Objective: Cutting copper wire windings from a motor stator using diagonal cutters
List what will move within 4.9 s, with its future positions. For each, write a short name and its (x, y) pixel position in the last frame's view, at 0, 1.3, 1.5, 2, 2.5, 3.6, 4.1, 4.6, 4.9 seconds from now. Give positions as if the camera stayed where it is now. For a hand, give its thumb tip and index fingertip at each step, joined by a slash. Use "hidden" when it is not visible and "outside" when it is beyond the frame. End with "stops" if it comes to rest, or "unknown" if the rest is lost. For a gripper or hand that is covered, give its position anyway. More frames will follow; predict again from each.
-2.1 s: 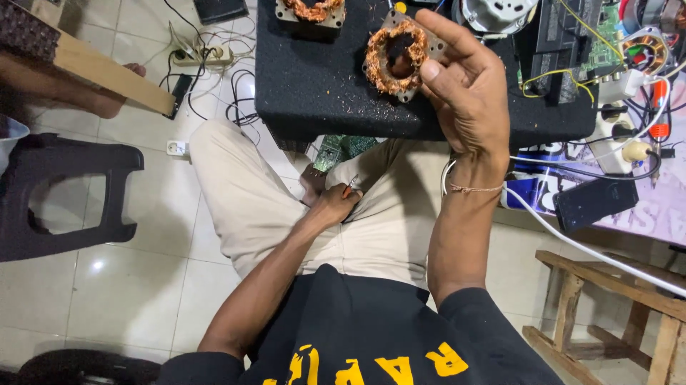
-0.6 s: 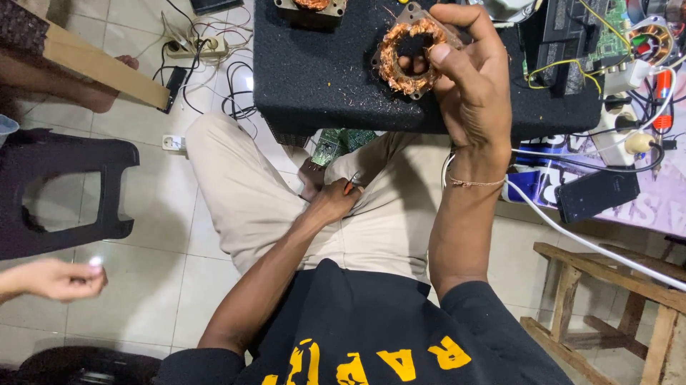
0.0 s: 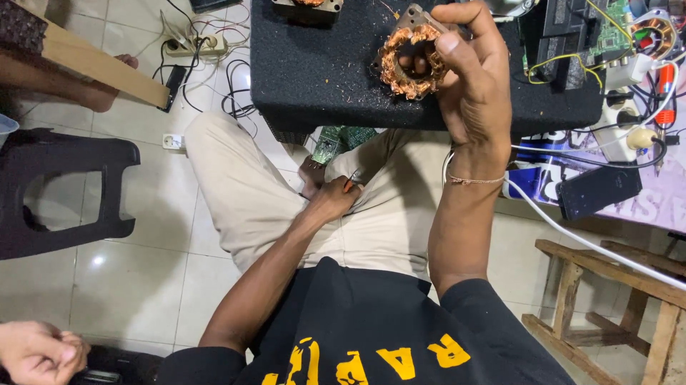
motor stator with copper windings: (416, 56) (422, 60) (421, 60) (422, 59) (427, 56) (432, 58) (426, 60) stops
orange-handled diagonal cutters: (350, 183) (349, 182) (348, 183) (348, 182) (351, 185) (384, 62) (355, 55) (334, 51) (381, 64)
left hand: (358, 188)/(348, 196) (358, 187)/(347, 193) (357, 186)/(347, 194) (357, 186)/(346, 192) (364, 190)/(355, 197) (400, 60)/(383, 64) (371, 56)/(361, 64) (359, 44)/(348, 61) (414, 72)/(396, 50)
right hand: (441, 43)/(439, 14) (446, 42)/(448, 18) (442, 43)/(448, 18) (445, 38)/(449, 18) (457, 32)/(455, 17) (441, 38)/(448, 19) (436, 40)/(444, 20) (445, 38)/(447, 19) (442, 43)/(446, 20)

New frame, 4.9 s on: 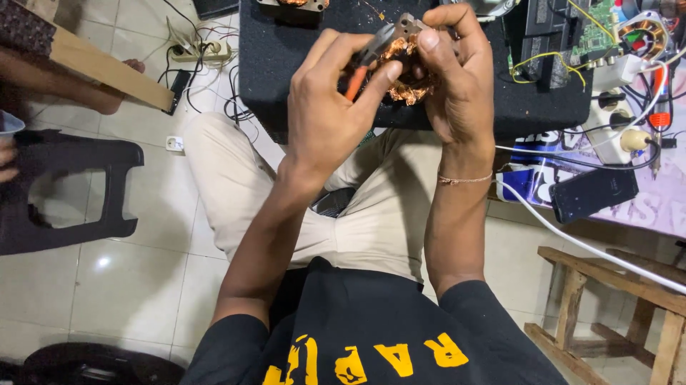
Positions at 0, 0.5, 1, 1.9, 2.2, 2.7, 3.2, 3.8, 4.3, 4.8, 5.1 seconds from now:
orange-handled diagonal cutters: (364, 62) (338, 49) (357, 64) (357, 67) (355, 61) (349, 71) (379, 118) (387, 123) (384, 116) (386, 103) (381, 100)
left hand: (397, 70)/(379, 48) (355, 52)/(350, 57) (381, 65)/(369, 64) (382, 70)/(369, 71) (374, 61)/(365, 68) (380, 78)/(380, 80) (385, 136)/(419, 117) (388, 126)/(439, 127) (377, 106)/(436, 116) (375, 81)/(435, 102) (377, 80)/(415, 110)
right hand: (424, 42)/(430, 20) (412, 51)/(421, 26) (415, 55)/(423, 29) (411, 59)/(421, 31) (407, 61)/(419, 34) (409, 56)/(416, 28) (412, 52)/(421, 26) (413, 54)/(422, 29) stops

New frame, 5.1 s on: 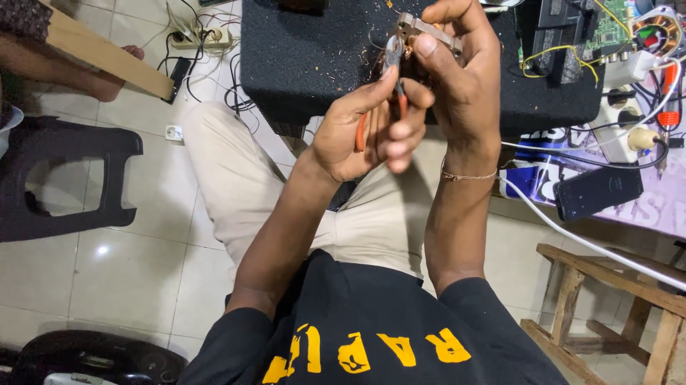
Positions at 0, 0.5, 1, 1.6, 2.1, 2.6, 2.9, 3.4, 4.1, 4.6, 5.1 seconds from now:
orange-handled diagonal cutters: (390, 90) (388, 105) (397, 149) (386, 103) (356, 72) (359, 52) (368, 99) (395, 102) (397, 96) (392, 88) (385, 103)
left hand: (386, 70)/(425, 101) (401, 108)/(387, 148) (410, 153)/(425, 174) (393, 98)/(422, 106) (396, 76)/(381, 67) (390, 52)/(385, 49) (385, 100)/(409, 92) (397, 91)/(438, 103) (399, 79)/(435, 100) (405, 73)/(406, 106) (413, 104)/(382, 141)
right hand: (420, 46)/(428, 19) (417, 48)/(425, 22) (434, 23)/(436, 5) (427, 29)/(432, 8) (426, 41)/(432, 15) (425, 38)/(434, 11) (426, 36)/(436, 11) (426, 39)/(435, 15) (423, 37)/(433, 14) (422, 38)/(430, 15) (423, 38)/(434, 10)

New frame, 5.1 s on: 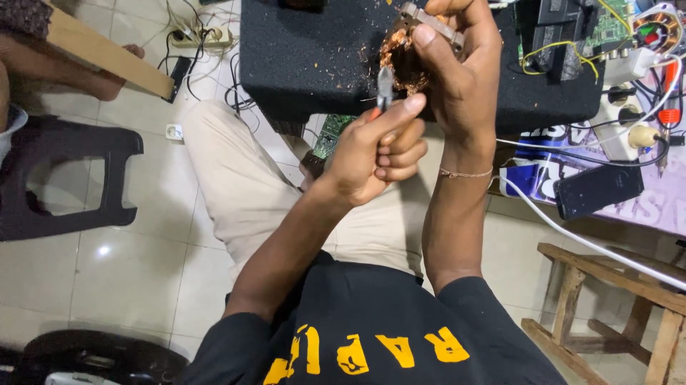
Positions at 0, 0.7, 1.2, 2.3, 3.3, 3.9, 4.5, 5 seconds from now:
motor stator with copper windings: (414, 49) (410, 52) (412, 52) (414, 30) (365, 36) (392, 6) stops
orange-handled diagonal cutters: (383, 103) (348, 99) (376, 96) (345, 151) (352, 158) (355, 163) (354, 165) hidden
left hand: (411, 103)/(379, 140) (367, 87)/(385, 117) (388, 84)/(408, 111) (355, 159)/(355, 162) (361, 165)/(356, 170) (362, 166)/(356, 176) (357, 169)/(350, 176) (360, 177)/(350, 185)
right hand: (420, 37)/(431, 9) (420, 37)/(430, 13) (421, 38)/(431, 15) (441, 36)/outside (353, 80)/outside (371, 52)/outside (384, 54)/outside (330, 129)/(376, 76)

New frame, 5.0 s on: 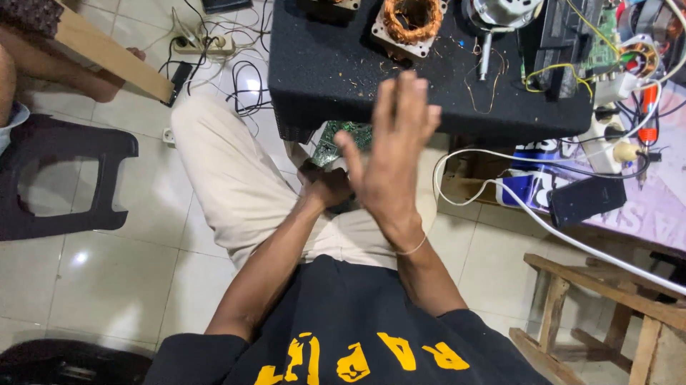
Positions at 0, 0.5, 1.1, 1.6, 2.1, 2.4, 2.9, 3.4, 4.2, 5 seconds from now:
motor stator with copper windings: (411, 20) (411, 20) (411, 20) (408, 21) (406, 37) (427, 58) (417, 64) (416, 74) stops
orange-handled diagonal cutters: hidden hidden (351, 182) (354, 179) (360, 173) (398, 156) (394, 132) (391, 135) (385, 129) (380, 119)
left hand: (354, 184)/(343, 192) (364, 180)/(348, 182) (352, 197)/(352, 190) (341, 190)/(343, 196) (359, 170)/(381, 173) (398, 153)/(424, 154) (401, 150)/(422, 141) (394, 140)/(413, 145) (396, 131)/(412, 146) (402, 129)/(394, 142)
right hand: (338, 135)/(387, 87) (323, 149)/(315, 136) (430, 85)/(431, 66) (412, 27)/outside (420, 41)/outside (438, 64)/(451, 4) (413, 75)/(438, 37) (408, 82)/(440, 50) (405, 82)/(436, 47) (408, 81)/(431, 47)

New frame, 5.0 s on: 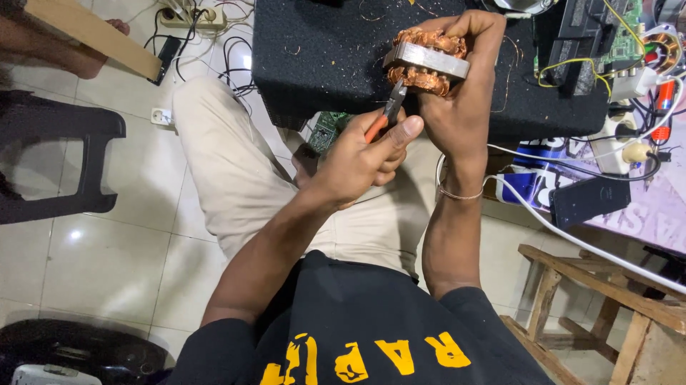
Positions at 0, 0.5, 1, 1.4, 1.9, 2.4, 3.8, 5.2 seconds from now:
motor stator with copper windings: (428, 62) (432, 53) (433, 56) (435, 56) (434, 58) (426, 69) (431, 44) (436, 42)
orange-handled diagonal cutters: (388, 113) (392, 103) (400, 110) (405, 115) (406, 114) (392, 123) (398, 93) (411, 94)
left hand: (412, 125)/(402, 138) (405, 105)/(409, 140) (404, 98)/(428, 132) (389, 95)/(420, 124) (399, 101)/(420, 148) (426, 141)/(393, 155) (427, 136)/(396, 130) (420, 130)/(390, 126)
right hand: (420, 71)/(450, 35) (431, 57)/(455, 29) (424, 66)/(460, 31) (435, 60)/(459, 32) (426, 58)/(460, 29) (418, 70)/(439, 42) (442, 32)/(447, 12) (490, 14)/(456, 30)

